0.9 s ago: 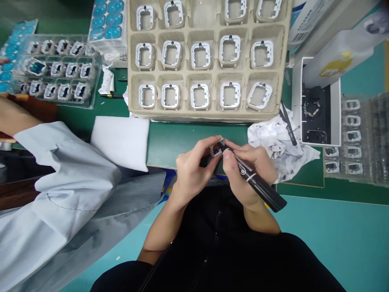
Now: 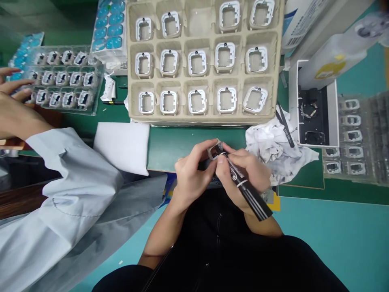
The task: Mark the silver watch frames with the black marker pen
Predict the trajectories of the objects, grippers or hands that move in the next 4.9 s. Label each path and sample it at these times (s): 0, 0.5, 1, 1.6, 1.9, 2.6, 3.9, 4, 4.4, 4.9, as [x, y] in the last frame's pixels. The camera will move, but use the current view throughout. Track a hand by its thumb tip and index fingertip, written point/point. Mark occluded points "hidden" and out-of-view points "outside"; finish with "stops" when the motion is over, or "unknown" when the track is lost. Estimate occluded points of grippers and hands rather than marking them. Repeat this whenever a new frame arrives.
black marker pen: [245, 186] [255, 180] [260, 181] [256, 180] [254, 180] [260, 184] [262, 181] [261, 179] stops
silver watch frame: [215, 150] [215, 151] [215, 151] [216, 151] [216, 151] [215, 151] [198, 12] [202, 4] hidden hidden
silver watch frame: [229, 16] [229, 16] [229, 16] [229, 16] [229, 16] [229, 16] [229, 16] [229, 16] [229, 16] [233, 4]
left hand: [218, 156]/[217, 143] [222, 157]/[218, 143] [232, 162]/[217, 142] [232, 165]/[218, 143] [230, 163]/[219, 143] [231, 168]/[217, 141] [214, 41]/[192, 1] [209, 31]/[199, 3] [220, 37]/[226, 19] [228, 23]/outside
right hand: [218, 159]/[222, 162] [222, 155]/[229, 163] [225, 156]/[233, 163] [222, 155]/[230, 162] [222, 154]/[228, 160] [227, 162]/[234, 164] [233, 155]/[242, 162] [235, 155]/[241, 162] [236, 152]/[241, 160] [237, 151]/[242, 157]

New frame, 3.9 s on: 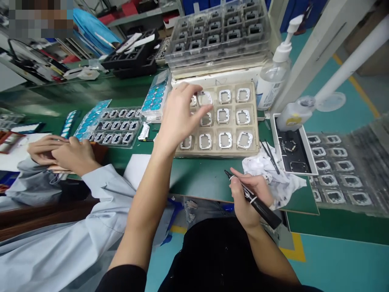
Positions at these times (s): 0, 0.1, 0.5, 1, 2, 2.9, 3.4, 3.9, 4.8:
black marker pen: [254, 200] [253, 199] [252, 199] [254, 197] [252, 201] [252, 201] [252, 204] [250, 204] [248, 206]
silver watch frame: [225, 96] [225, 96] [225, 96] [225, 91] [221, 177] stops
left hand: [214, 110]/[202, 95] [211, 102]/[206, 91] [219, 102]/[222, 94] [223, 97]/[222, 84] [224, 181]/[223, 169] stops
right hand: [230, 179]/[237, 185] [232, 179]/[237, 185] [232, 177]/[237, 183] [233, 176]/[238, 181] [227, 182]/[231, 185] stops

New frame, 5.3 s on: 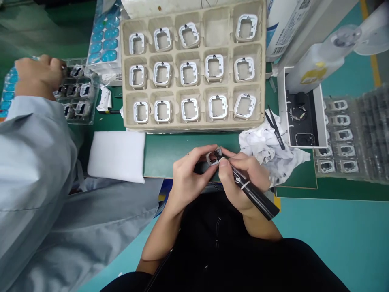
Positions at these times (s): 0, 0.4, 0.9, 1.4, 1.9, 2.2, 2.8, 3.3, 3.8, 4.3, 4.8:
black marker pen: [249, 189] [252, 188] [250, 187] [252, 189] [259, 188] [262, 188] [257, 187] [257, 184] [263, 187] [259, 186] [255, 182]
silver watch frame: [213, 157] [213, 157] [214, 156] [213, 156] [213, 156] [175, 124] [222, 23] [219, 26] [215, 30] stops
silver watch frame: [246, 28] [246, 28] [246, 28] [246, 28] [246, 28] [246, 28] [246, 28] [252, 21] [178, 149] [211, 155] [213, 156]
left hand: [218, 163]/[218, 148] [226, 168]/[216, 147] [223, 164]/[215, 147] [225, 167]/[215, 146] [223, 166]/[212, 148] [194, 140]/[168, 104] [226, 39]/[232, 17] [237, 39]/[247, 17] [202, 162]/[186, 124] [221, 162]/[215, 146] [217, 161]/[216, 148]
right hand: [220, 161]/[225, 168] [222, 161]/[227, 169] [221, 161]/[226, 169] [223, 164]/[227, 169] [229, 165]/[235, 170] [236, 166]/[243, 172] [233, 162]/[237, 171] [232, 157]/[237, 166] [235, 162]/[243, 168] [227, 164]/[237, 168] [222, 161]/[231, 166]

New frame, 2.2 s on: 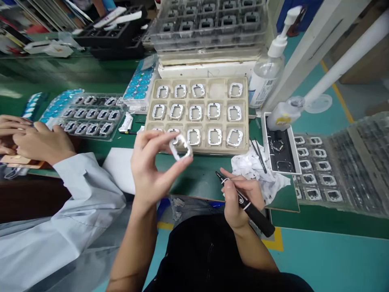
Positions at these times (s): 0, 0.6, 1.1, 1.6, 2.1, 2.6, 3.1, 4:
black marker pen: [246, 204] [242, 204] [243, 201] [248, 204] [243, 201] [240, 198] [240, 200] [235, 203]
silver watch frame: [181, 148] [220, 84] [217, 87] [214, 91] stops
silver watch frame: [236, 90] [236, 90] [238, 88] [182, 165] [206, 173] stops
left hand: [194, 160]/[179, 135] [223, 93]/[227, 82] [230, 94]/[236, 83] [198, 178]/[189, 148] [214, 181]/[210, 167] stops
right hand: [226, 184]/[231, 190] [224, 180]/[227, 188] [223, 177]/[227, 185] [225, 181]/[232, 187] [219, 182]/[226, 185] [215, 179]/[222, 184] [214, 178]/[220, 184] [212, 180]/[214, 183]

